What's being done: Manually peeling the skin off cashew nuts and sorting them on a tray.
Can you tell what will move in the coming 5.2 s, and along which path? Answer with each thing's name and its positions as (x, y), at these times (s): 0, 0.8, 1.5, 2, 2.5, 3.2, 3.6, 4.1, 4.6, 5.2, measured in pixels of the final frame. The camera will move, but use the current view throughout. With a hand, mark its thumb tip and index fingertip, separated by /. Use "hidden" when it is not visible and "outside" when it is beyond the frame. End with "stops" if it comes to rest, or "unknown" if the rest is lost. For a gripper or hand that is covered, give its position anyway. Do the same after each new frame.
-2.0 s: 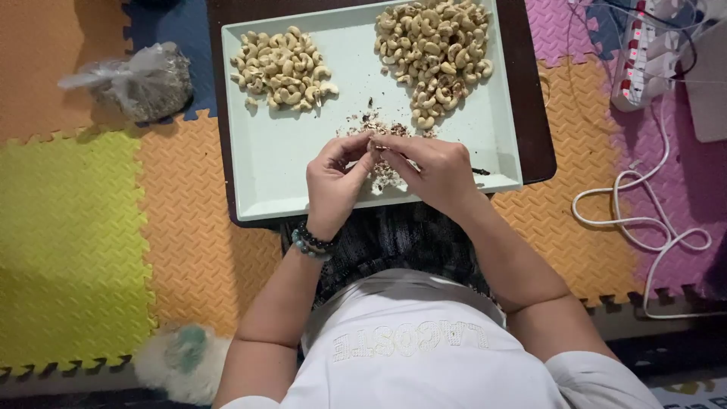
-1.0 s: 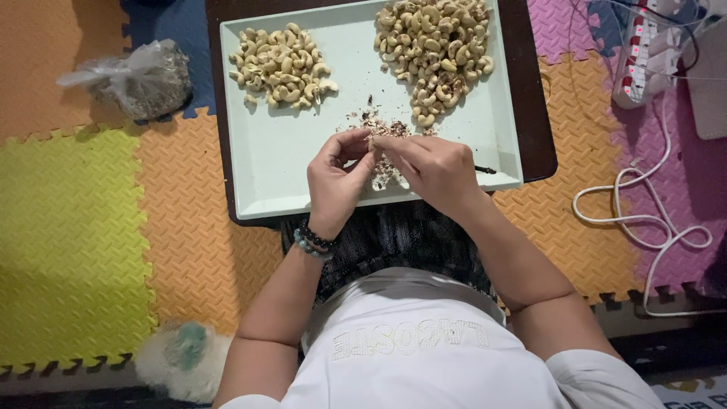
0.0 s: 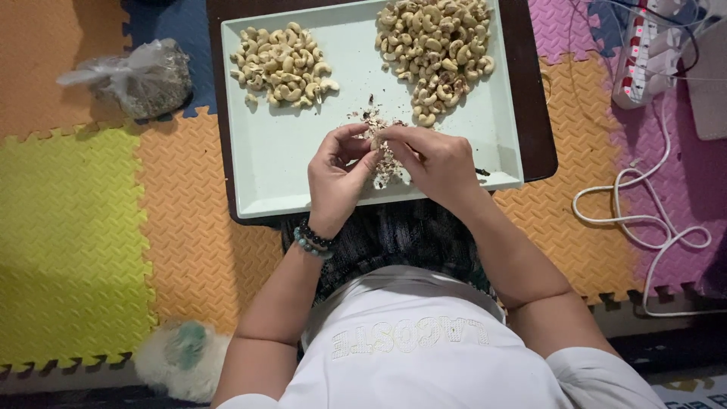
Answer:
left hand: (381, 153)/(363, 126) (385, 159)/(369, 131) (375, 153)/(363, 134) (377, 154)/(365, 134) (378, 152)/(369, 125) (376, 152)/(369, 127) (373, 151)/(370, 125) (374, 150)/(377, 130) (369, 146)/(374, 126) (371, 148)/(379, 134)

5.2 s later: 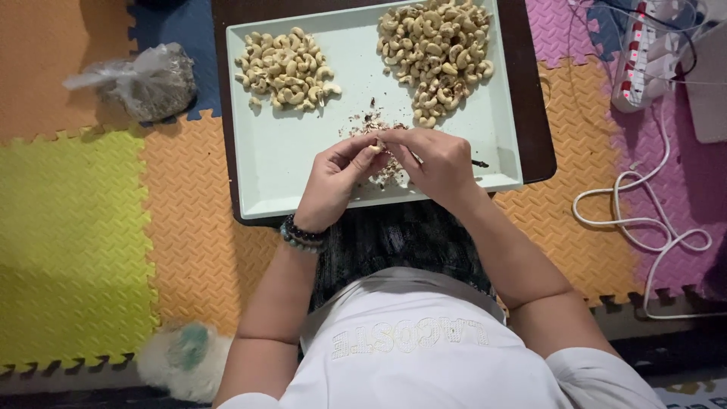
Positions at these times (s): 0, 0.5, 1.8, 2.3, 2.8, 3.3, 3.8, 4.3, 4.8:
left hand: (373, 148)/(381, 135) (378, 153)/(371, 132) (381, 151)/(369, 133) (377, 146)/(371, 132) (378, 155)/(368, 140) (374, 141)/(376, 129) (371, 142)/(370, 125) (368, 142)/(370, 133) (363, 136)/(372, 140)
right hand: (393, 138)/(382, 134) (385, 144)/(376, 128) (389, 138)/(373, 126) (383, 142)/(374, 120) (389, 141)/(375, 130) (391, 135)/(380, 123) (390, 140)/(380, 121) (386, 138)/(373, 123) (389, 141)/(376, 130)

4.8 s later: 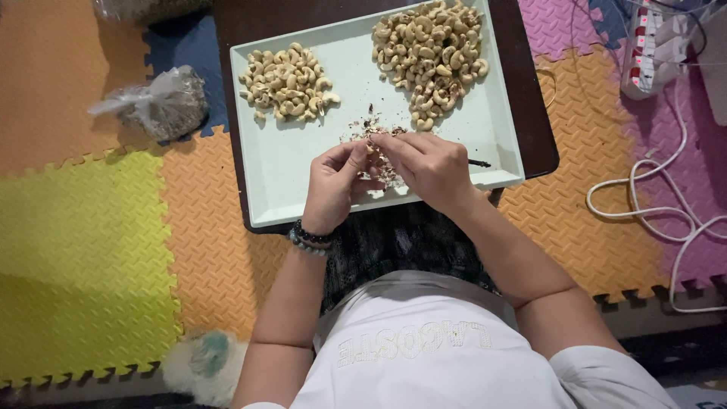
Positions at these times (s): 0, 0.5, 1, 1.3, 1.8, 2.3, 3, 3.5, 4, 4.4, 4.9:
small black-handled knife: (423, 155) (419, 156) (417, 156) (417, 157) (414, 156) (417, 160) (429, 160) (467, 140) (463, 136) (433, 155) (422, 169)
cashew nut: hidden hidden hidden hidden hidden hidden hidden hidden hidden (383, 133) (372, 154)
left hand: (363, 143)/(373, 147) (358, 140)/(372, 138) (368, 145)/(371, 132) (368, 147)/(371, 136) (369, 149)/(367, 133) (372, 151)/(367, 137) (360, 142)/(348, 119) (395, 68)/(405, 71) (402, 83)/(400, 82) (378, 139)/(381, 119) (375, 160)/(375, 141)
right hand: (389, 147)/(375, 137) (387, 143)/(376, 131) (385, 145)/(377, 130) (381, 145)/(373, 131) (380, 146)/(375, 135) (380, 146)/(371, 134) (401, 147)/(390, 132) (447, 129)/(446, 108) (444, 129)/(440, 109) (404, 143)/(389, 132) (391, 158)/(379, 152)

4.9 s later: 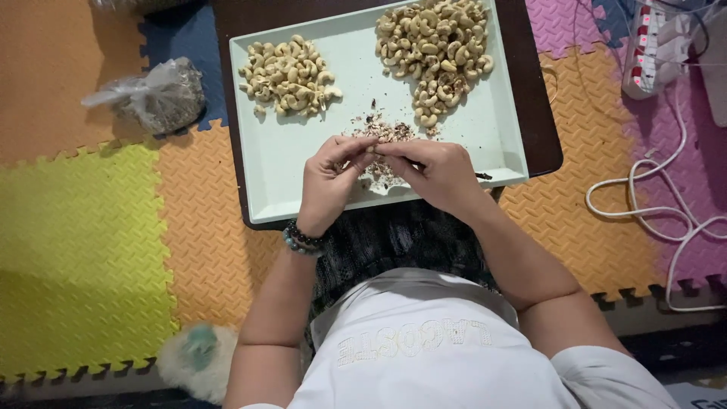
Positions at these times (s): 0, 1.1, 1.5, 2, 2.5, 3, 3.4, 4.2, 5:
small black-handled knife: (423, 166) (419, 159) (417, 161) (421, 160) (423, 156) (418, 160) (414, 162) (415, 157) (473, 134)
left hand: (375, 157)/(376, 138) (373, 152)/(365, 138) (372, 156)/(363, 140) (373, 159)/(363, 141) (369, 156)/(363, 133) (368, 159)/(362, 136) (373, 161)/(360, 136) (363, 151)/(364, 137) (311, 99)/(308, 86)
right hand: (391, 155)/(379, 148) (387, 154)/(376, 129) (383, 152)/(372, 132) (383, 153)/(367, 136) (382, 147)/(369, 135) (379, 152)/(371, 143) (380, 150)/(371, 138) (377, 148)/(368, 128) (452, 118)/(442, 109)

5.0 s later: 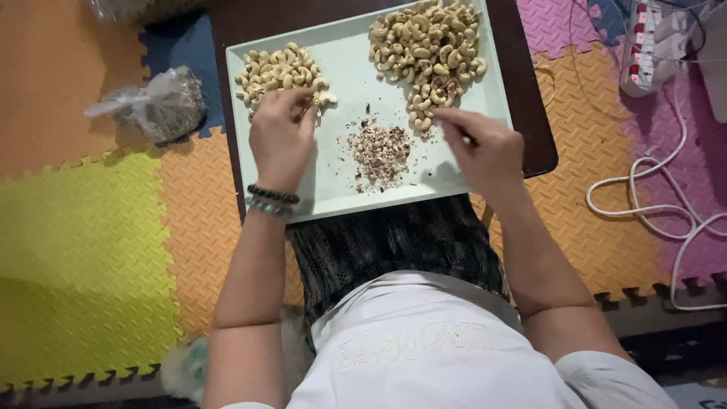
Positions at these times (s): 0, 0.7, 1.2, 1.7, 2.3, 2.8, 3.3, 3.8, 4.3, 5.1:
small black-handled knife: (468, 137) (480, 133) (433, 157) (421, 161) (418, 161) (417, 163) (417, 162) (421, 161) (417, 160) (415, 158)
cashew nut: hidden (414, 104) (389, 145) (377, 151) (374, 148) (374, 149) (375, 147) (375, 149) (373, 146) (371, 142)
left hand: (310, 107)/(308, 94) (409, 110)/(414, 94) (385, 152)/(384, 143) (384, 159)/(375, 135) (379, 159)/(370, 135) (379, 162)/(371, 138) (381, 159)/(372, 136) (383, 158)/(372, 139) (382, 157)/(370, 136) (371, 151)/(368, 132)
right hand: (447, 122)/(437, 114) (458, 115)/(454, 102) (401, 145)/(391, 132) (389, 154)/(378, 137) (379, 155)/(372, 131) stops

